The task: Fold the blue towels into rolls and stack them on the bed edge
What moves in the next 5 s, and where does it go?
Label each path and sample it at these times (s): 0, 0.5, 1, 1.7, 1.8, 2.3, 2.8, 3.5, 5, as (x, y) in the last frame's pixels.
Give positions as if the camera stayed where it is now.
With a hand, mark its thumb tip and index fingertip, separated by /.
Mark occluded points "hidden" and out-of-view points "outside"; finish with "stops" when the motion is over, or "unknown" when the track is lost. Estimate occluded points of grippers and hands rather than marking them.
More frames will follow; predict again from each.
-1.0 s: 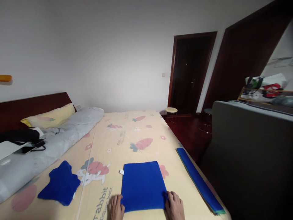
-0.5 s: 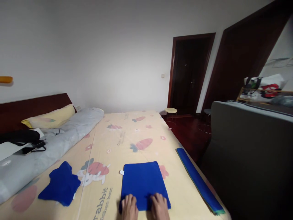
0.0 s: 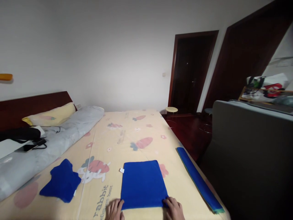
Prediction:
blue towel: (143, 185) (142, 178) (143, 176) (143, 177) (142, 176) (140, 193) (141, 195) (141, 194) (139, 183)
left hand: (118, 215)/(123, 201) (118, 192)/(122, 187) (138, 195)/(141, 185) (122, 193)/(126, 185) (121, 193)/(126, 186) (115, 204)/(118, 203) (116, 203)/(120, 195) (120, 216)/(125, 199) (122, 197)/(126, 184)
right hand: (168, 211)/(162, 200) (166, 190)/(162, 184) (146, 195)/(143, 187) (163, 189)/(158, 183) (164, 190)/(158, 183) (164, 196)/(163, 195) (163, 195)/(161, 188) (164, 206)/(159, 195) (157, 189)/(153, 181)

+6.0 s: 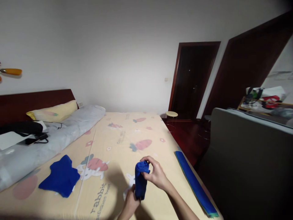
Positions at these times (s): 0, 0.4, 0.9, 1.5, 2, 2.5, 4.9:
blue towel: (141, 180) (143, 195) (166, 159) (185, 175) stops
blue towel: (61, 177) (61, 177) (61, 177) (61, 177) (61, 177) (66, 174) (140, 183)
left hand: (137, 196)/(136, 185) (140, 219)/(139, 202) (143, 211)/(142, 193) (118, 200)/(118, 195) unknown
right hand: (146, 174)/(142, 162) (148, 185)/(141, 173) (171, 143)/(166, 141) (196, 204)/(189, 194) (199, 212)/(191, 200) unknown

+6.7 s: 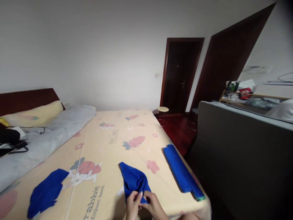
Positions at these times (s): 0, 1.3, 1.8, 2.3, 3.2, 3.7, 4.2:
blue towel: (134, 182) (135, 182) (124, 155) (127, 166) (130, 185) (128, 178) (127, 176)
left hand: (142, 192)/(141, 198) (96, 182)/(97, 182) (83, 153)/(83, 152) (81, 182)/(77, 183) (65, 217)/(61, 217) unknown
right hand: (139, 203)/(145, 204) (174, 169)/(170, 172) (171, 134)/(167, 134) (175, 165)/(174, 169) unknown

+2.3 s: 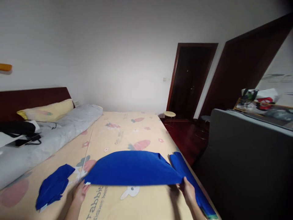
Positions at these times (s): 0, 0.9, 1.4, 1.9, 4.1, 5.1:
blue towel: (133, 169) (134, 192) (132, 186) (131, 185) (132, 191) (132, 191)
left hand: (86, 180)/(83, 180) (69, 212)/(66, 213) unknown

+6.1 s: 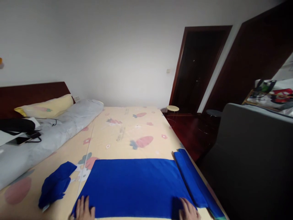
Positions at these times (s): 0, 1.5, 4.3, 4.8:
blue towel: (136, 187) (136, 187) (137, 173) (136, 172)

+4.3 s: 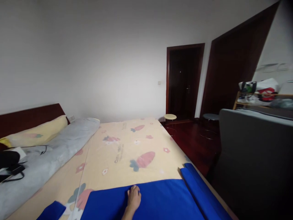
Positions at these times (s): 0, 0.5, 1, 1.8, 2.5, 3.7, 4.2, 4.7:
blue towel: (142, 204) (141, 203) (137, 205) (129, 192) (131, 193) (132, 187) (132, 180) (132, 159)
left hand: (138, 194)/(141, 190) (137, 187)/(138, 187) (127, 161)/(126, 163) (85, 170)/(86, 163) (88, 165)/(88, 163) (98, 168)/(97, 165) (101, 162)/(98, 164) (106, 148)/(106, 149)

